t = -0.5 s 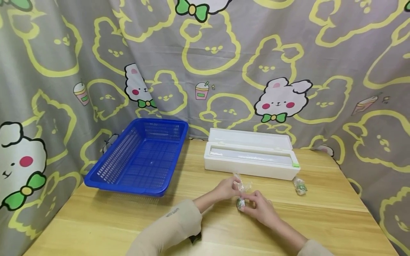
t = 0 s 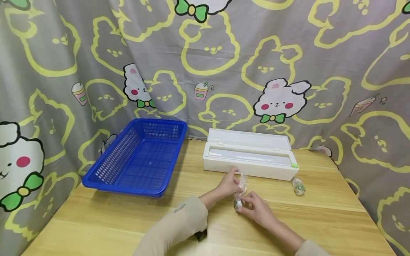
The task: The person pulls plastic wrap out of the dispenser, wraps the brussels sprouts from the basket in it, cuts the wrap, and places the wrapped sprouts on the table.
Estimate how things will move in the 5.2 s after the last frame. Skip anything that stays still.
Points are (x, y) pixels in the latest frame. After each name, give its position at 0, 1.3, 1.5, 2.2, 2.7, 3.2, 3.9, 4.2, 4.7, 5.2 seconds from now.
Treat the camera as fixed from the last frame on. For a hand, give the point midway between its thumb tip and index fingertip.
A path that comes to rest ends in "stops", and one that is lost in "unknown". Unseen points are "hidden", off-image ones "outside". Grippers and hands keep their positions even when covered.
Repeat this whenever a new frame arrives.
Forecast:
left hand: (242, 182) (241, 185) (242, 186) (239, 185) (240, 190) (241, 193) (243, 198) (242, 197) (242, 196) (244, 194)
right hand: (238, 206) (242, 203) (242, 201) (243, 202) (244, 202) (239, 206) (239, 206) (237, 206) (238, 206) (242, 196)

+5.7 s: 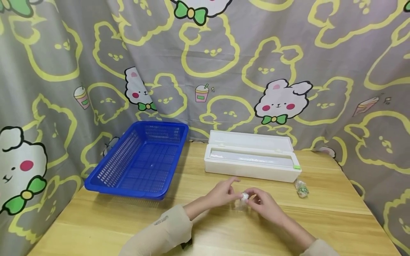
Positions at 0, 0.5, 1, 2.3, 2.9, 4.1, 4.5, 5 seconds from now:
brussels sprout in clear plastic wrap: (244, 198) (242, 204) (238, 208) (238, 206) (235, 206) stops
left hand: (243, 190) (242, 196) (241, 204) (241, 209) (235, 211) (236, 212) (232, 213) (220, 200)
right hand: (245, 199) (242, 210) (240, 209) (237, 208) (235, 207) stops

